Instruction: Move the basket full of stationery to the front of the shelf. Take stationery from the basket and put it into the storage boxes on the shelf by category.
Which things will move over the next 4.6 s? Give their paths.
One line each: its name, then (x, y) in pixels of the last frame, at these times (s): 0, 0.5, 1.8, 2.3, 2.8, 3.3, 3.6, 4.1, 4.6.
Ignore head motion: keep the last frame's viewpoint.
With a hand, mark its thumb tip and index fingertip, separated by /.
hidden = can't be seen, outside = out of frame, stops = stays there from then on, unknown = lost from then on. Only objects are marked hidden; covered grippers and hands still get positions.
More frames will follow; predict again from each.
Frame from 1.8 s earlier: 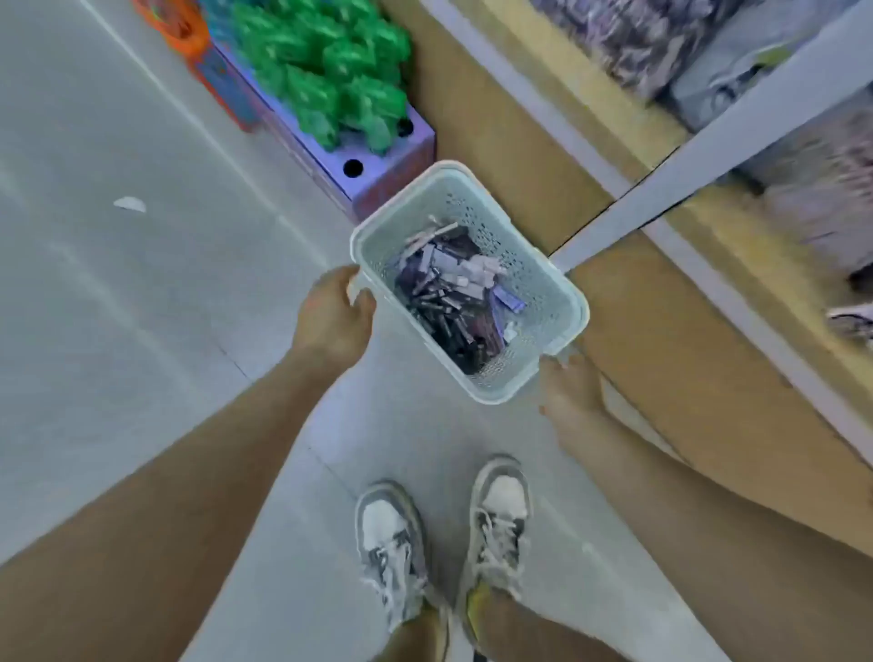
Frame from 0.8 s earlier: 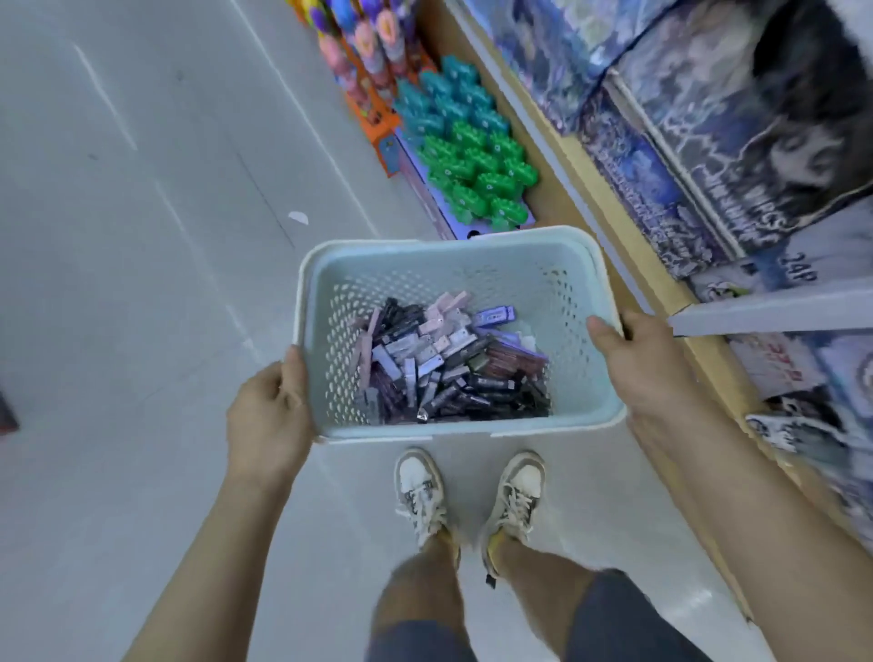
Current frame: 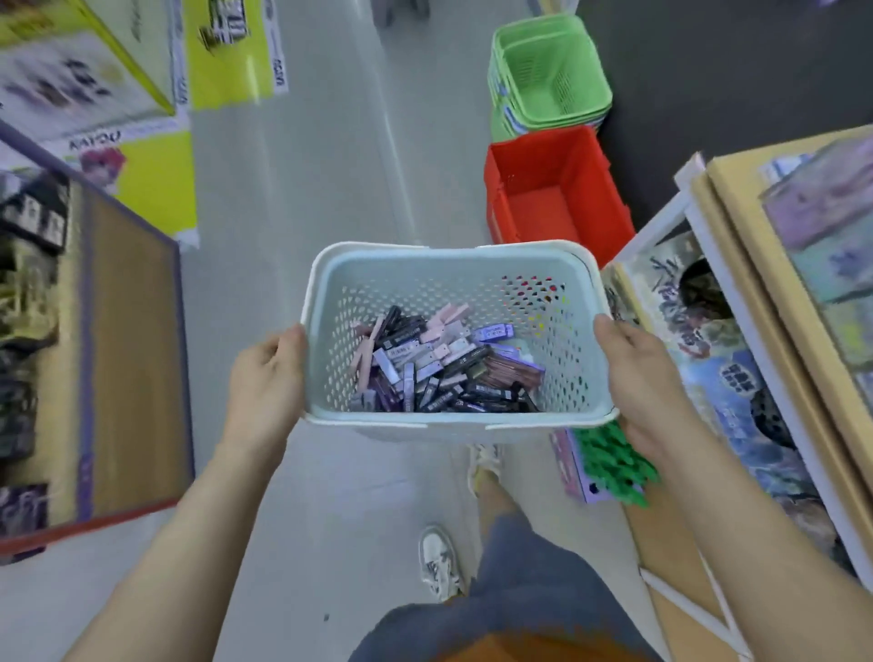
pale blue basket of stationery: (457, 338) (369, 21) outside outside outside outside outside outside outside
left hand: (293, 326)/(293, 366) (239, 16)/(257, 40) outside outside outside outside outside outside outside
right hand: (593, 317)/(572, 333) (465, 44)/(463, 31) outside outside outside outside outside outside outside

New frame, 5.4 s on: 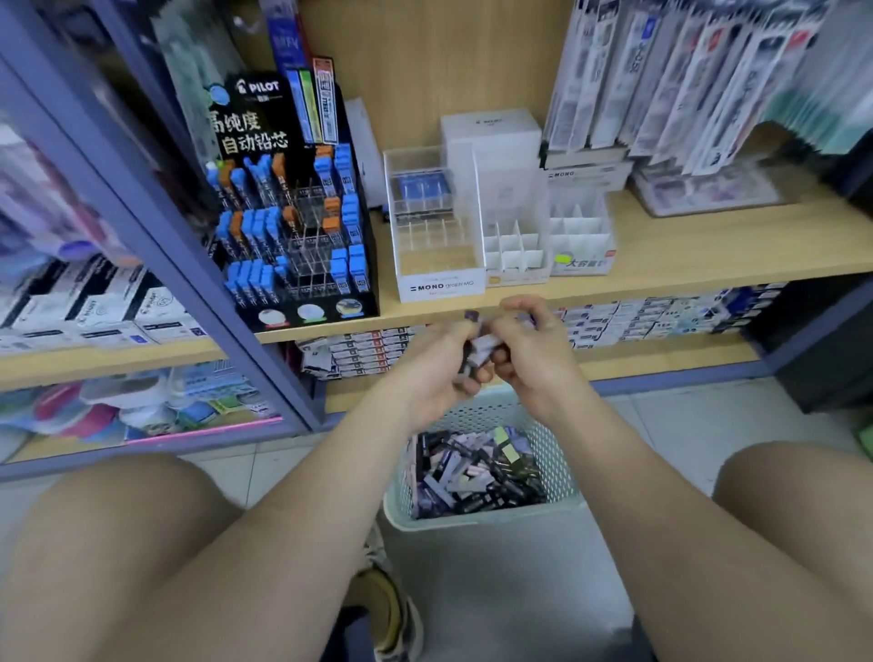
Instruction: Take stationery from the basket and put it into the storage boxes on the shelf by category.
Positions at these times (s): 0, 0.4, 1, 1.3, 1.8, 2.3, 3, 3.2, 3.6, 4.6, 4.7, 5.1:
grey lead case with barcode: hidden hidden (491, 217) (471, 221) (459, 200) (457, 182) (390, 179) (389, 182) (391, 179) (394, 172) stops
black lead case: hidden (479, 250) (431, 275) (411, 223) (421, 187) (406, 191) (387, 197) (382, 198) (390, 180) (434, 165) (433, 162) (430, 151)
left hand: (479, 329)/(491, 340) (488, 253)/(478, 258) (429, 279)/(418, 287) (418, 237)/(433, 231) (445, 192)/(447, 200) (411, 185)/(411, 204) (395, 209)/(387, 208) (394, 184)/(383, 187) (424, 174)/(385, 164) (396, 135)/(397, 124) (403, 142)/(395, 134) (381, 122)/(385, 127)
right hand: (489, 328)/(498, 312) (489, 258)/(467, 266) (471, 223)/(477, 242) (455, 215)/(442, 235) (459, 197)/(453, 202) (462, 172)/(456, 173) (385, 171)/(388, 166) (385, 167)/(408, 159) (383, 168)/(402, 188) (452, 146)/(448, 150) (448, 140)/(447, 148) (443, 135)/(442, 137)

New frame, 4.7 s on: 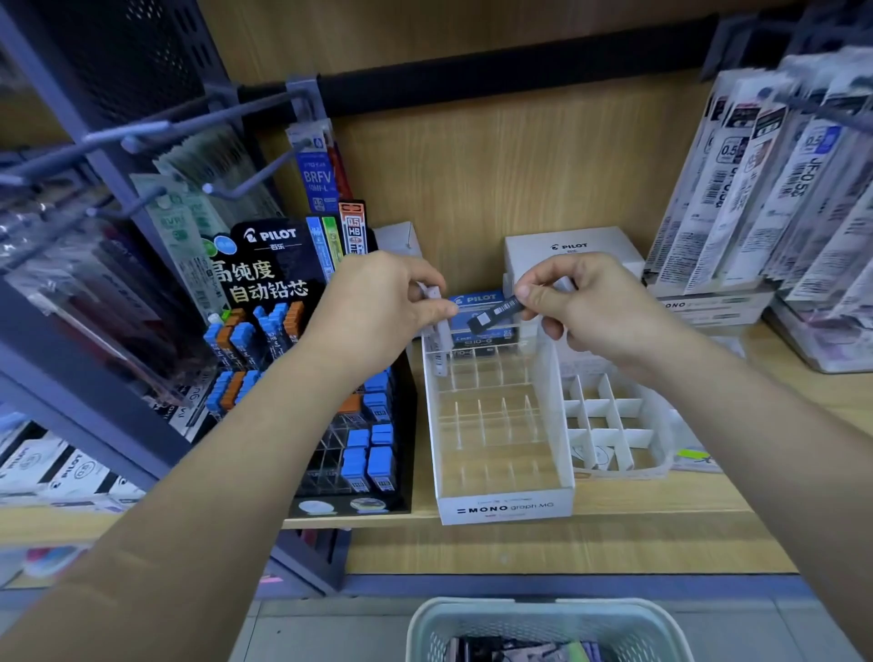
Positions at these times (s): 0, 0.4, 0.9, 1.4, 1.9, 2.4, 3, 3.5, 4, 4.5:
grey lead case with barcode: (439, 359) (439, 359) (439, 359) (439, 359) (438, 352) (428, 286) (434, 334) (432, 341) (438, 356) (438, 356)
pale grey lead case with barcode: (438, 314) (434, 307) (424, 318) (446, 282) (468, 302) (493, 301) (459, 293) (437, 310) (435, 338) (435, 338)
black lead case: (495, 315) (492, 305) (512, 325) (506, 321) (531, 331) (560, 316) (531, 327) (511, 318) (487, 308) hidden
translucent white lead case: hidden hidden hidden hidden hidden hidden hidden hidden (538, 328) (562, 326)
left hand: (455, 296)/(444, 281) (426, 271)/(431, 276) (401, 294)/(427, 287) (419, 288)/(428, 273) (442, 318)/(431, 305) (397, 267)/(407, 258) (428, 300)/(440, 301) (432, 326)/(431, 306) (453, 265)/(468, 275) (460, 288)/(462, 279)
right hand: (518, 288)/(515, 298) (512, 284)/(510, 287) (504, 292)/(494, 286) (454, 291)/(455, 293) (485, 276)/(476, 297) (500, 281)/(499, 293) (477, 277)/(478, 289) (436, 321)/(440, 308) (467, 278)/(444, 276) (481, 274)/(485, 284)

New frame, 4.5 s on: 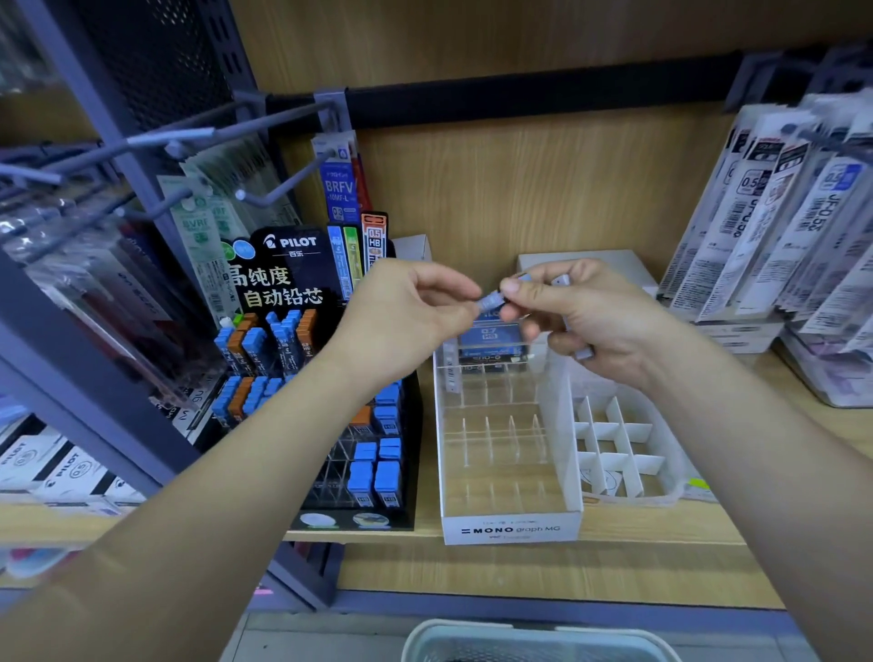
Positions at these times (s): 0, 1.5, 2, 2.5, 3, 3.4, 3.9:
translucent white lead case: (578, 348) (516, 308) (465, 303) (450, 343) (446, 351) (449, 360) (447, 368)
left hand: (478, 305)/(480, 296) (492, 316)/(485, 308) (475, 303)/(489, 275) (453, 323)/(465, 319) (441, 324)/(455, 321) (449, 336)/(466, 336) (495, 575)/(523, 586)
right hand: (499, 292)/(503, 302) (543, 306)/(536, 291) (549, 276)/(535, 283) (556, 312)/(540, 311) (593, 324)/(573, 331) (589, 402)/(571, 413) (583, 643)/(568, 652)

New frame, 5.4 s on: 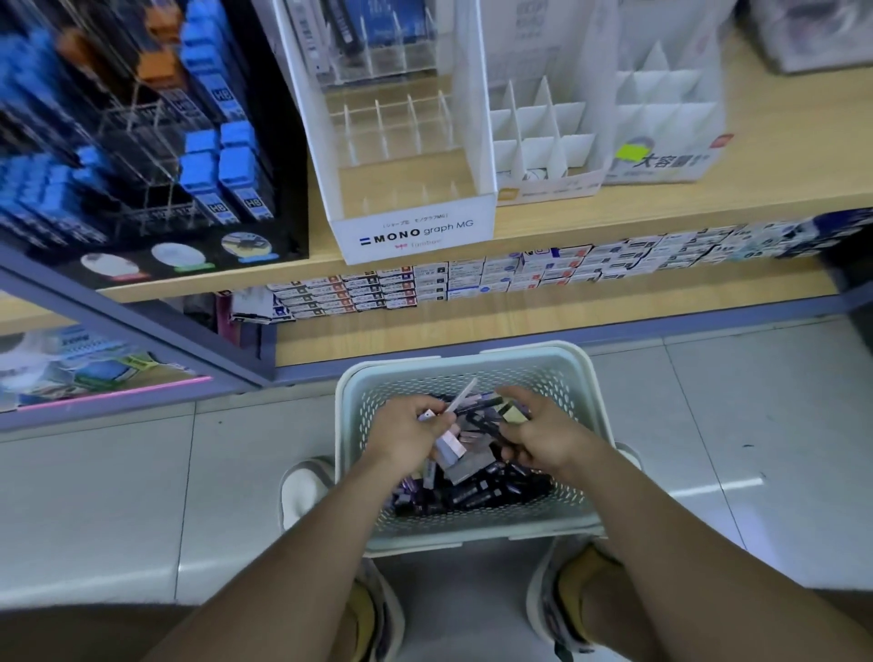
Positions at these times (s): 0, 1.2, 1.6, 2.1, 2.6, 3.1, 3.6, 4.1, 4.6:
light green lead case: (513, 414) (586, 294) (641, 155) outside outside outside (505, 48) (510, 22) outside
pink lead case: hidden hidden hidden hidden (606, 184) (683, 131) (690, 128) (697, 139) (592, 71)
light blue lead case: hidden hidden hidden hidden (588, 236) (670, 176) (673, 168) (682, 179) (578, 103)
bunch of dark lead cases: (491, 429) (536, 389) (566, 257) (587, 61) (566, 134) (653, 93) (669, 91) (680, 96) (623, 31)
left hand: (452, 415)/(448, 407) (531, 321)/(549, 331) (518, 165)/(545, 194) (576, 18)/outside outside outside outside outside outside
right hand: (503, 429)/(493, 391) (550, 310)/(495, 343) (531, 194)/(492, 216) (542, 4)/(503, 47) (514, 80)/(532, 111) (601, 66)/(603, 99) (633, 58)/(619, 92) (643, 68)/(616, 108) outside/(565, 13)

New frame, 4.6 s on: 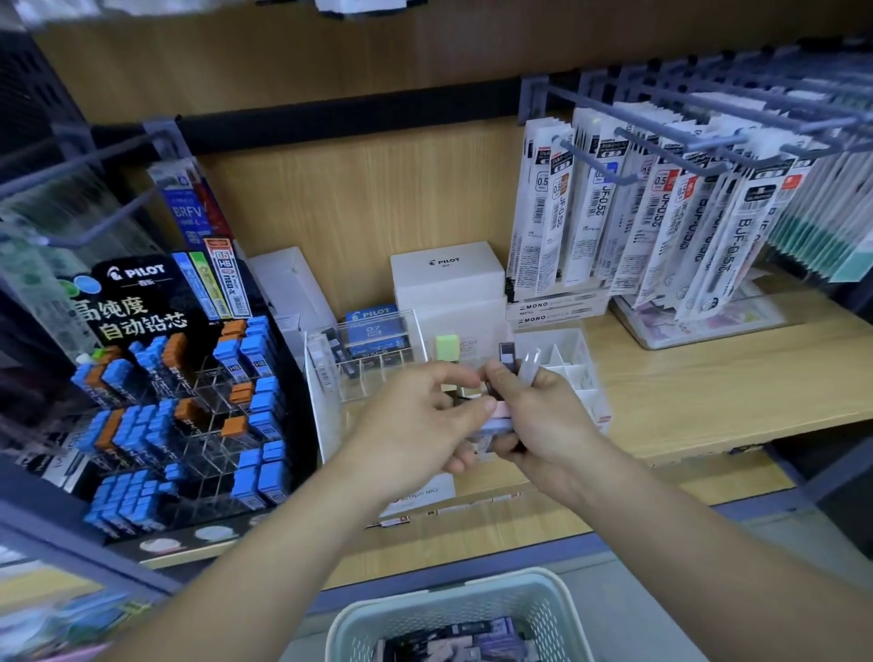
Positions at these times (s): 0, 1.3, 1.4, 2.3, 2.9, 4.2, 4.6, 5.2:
pink lead case: (496, 410) (392, 400) (388, 394) (364, 351) hidden (353, 353) stops
light blue lead case: (491, 427) (388, 416) (387, 409) (423, 365) (407, 365) (365, 337) (358, 328) (321, 371)
bunch of dark lead cases: (510, 389) (424, 434) (420, 424) (455, 379) (441, 383) (449, 370) (444, 376) (434, 384)
left hand: (496, 398)/(488, 378) (378, 387)/(382, 382) (372, 380)/(377, 373) (366, 327)/(368, 313) (387, 337)/(388, 327) (373, 319)/(375, 306) (353, 292)/(357, 282) (331, 346)/(329, 339)
right hand: (484, 363)/(475, 381) (379, 384)/(367, 417) (383, 381)/(371, 402) (423, 356)/(420, 367) (407, 349)/(400, 367) (425, 333)/(421, 364) (423, 339)/(425, 366) (411, 354)/(410, 376)

